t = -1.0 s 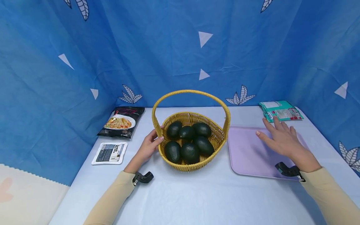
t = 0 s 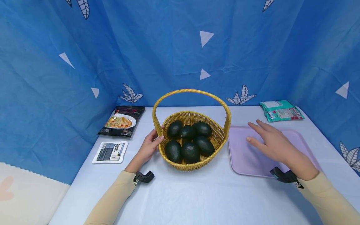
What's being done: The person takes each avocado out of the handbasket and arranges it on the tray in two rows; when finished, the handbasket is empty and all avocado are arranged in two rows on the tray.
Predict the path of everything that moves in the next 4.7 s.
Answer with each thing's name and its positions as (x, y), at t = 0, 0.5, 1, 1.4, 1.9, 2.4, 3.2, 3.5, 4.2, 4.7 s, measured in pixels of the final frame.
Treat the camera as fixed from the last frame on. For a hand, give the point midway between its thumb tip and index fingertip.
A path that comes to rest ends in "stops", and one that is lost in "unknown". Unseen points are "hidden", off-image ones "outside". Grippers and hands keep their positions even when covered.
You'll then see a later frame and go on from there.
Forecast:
right hand: (248, 132) (222, 147) (199, 145) (199, 145) (198, 145) (198, 145) (198, 146) (199, 146) (200, 139) (200, 138)

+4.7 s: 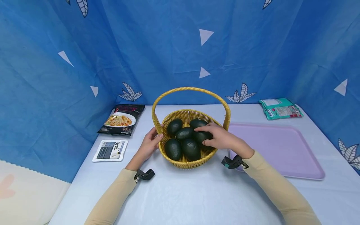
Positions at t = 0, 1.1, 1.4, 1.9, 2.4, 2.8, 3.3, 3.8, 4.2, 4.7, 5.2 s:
dark green avocado: (204, 138) (225, 149) (238, 147) (241, 134) (237, 130) (237, 130) stops
right hand: (199, 137) (225, 147) (238, 144) (240, 129) (236, 125) (236, 125) (237, 125) (238, 124) (240, 122) (245, 118) (240, 125)

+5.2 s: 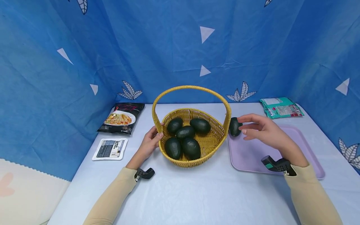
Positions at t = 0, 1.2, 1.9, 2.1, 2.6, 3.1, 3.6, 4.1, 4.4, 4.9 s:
dark green avocado: (191, 149) (191, 149) (191, 149) (192, 149) (191, 149) (191, 149) (192, 148) (193, 148) (194, 146) (198, 142)
right hand: (241, 125) (197, 141) (189, 147) (188, 148) (187, 149) (187, 150) (188, 149) (189, 145) (189, 144) (195, 140)

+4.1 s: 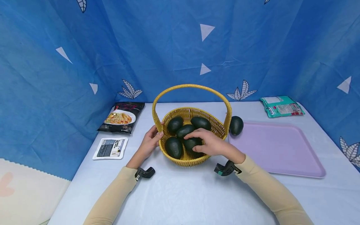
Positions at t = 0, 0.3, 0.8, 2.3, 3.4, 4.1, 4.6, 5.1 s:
dark green avocado: (193, 147) (194, 146) (198, 142) (256, 134) (266, 128) stops
right hand: (189, 145) (190, 143) (195, 140) (256, 130) (267, 122) (268, 121) (269, 120) (274, 118)

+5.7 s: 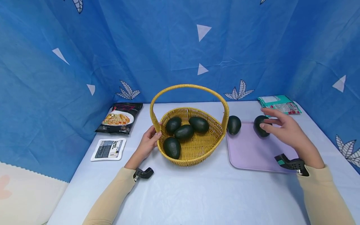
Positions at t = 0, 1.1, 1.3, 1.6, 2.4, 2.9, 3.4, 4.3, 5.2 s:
dark green avocado: (172, 148) (172, 148) (172, 148) (172, 148) (172, 148) (173, 148) (174, 151) (179, 147) (214, 143)
right hand: (263, 117) (211, 141) (198, 141) (184, 143) (169, 147) (171, 151) (171, 153) (174, 149) (213, 142)

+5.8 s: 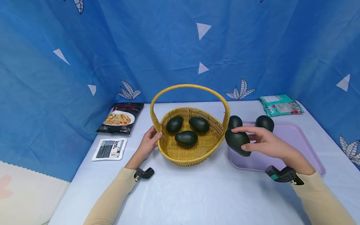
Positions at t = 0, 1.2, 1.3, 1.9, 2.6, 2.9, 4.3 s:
dark green avocado: (238, 142) (288, 124) (290, 125) (293, 128) (297, 128) stops
right hand: (238, 140) (288, 118) (289, 118) (296, 123) (301, 125) (302, 124) (304, 116)

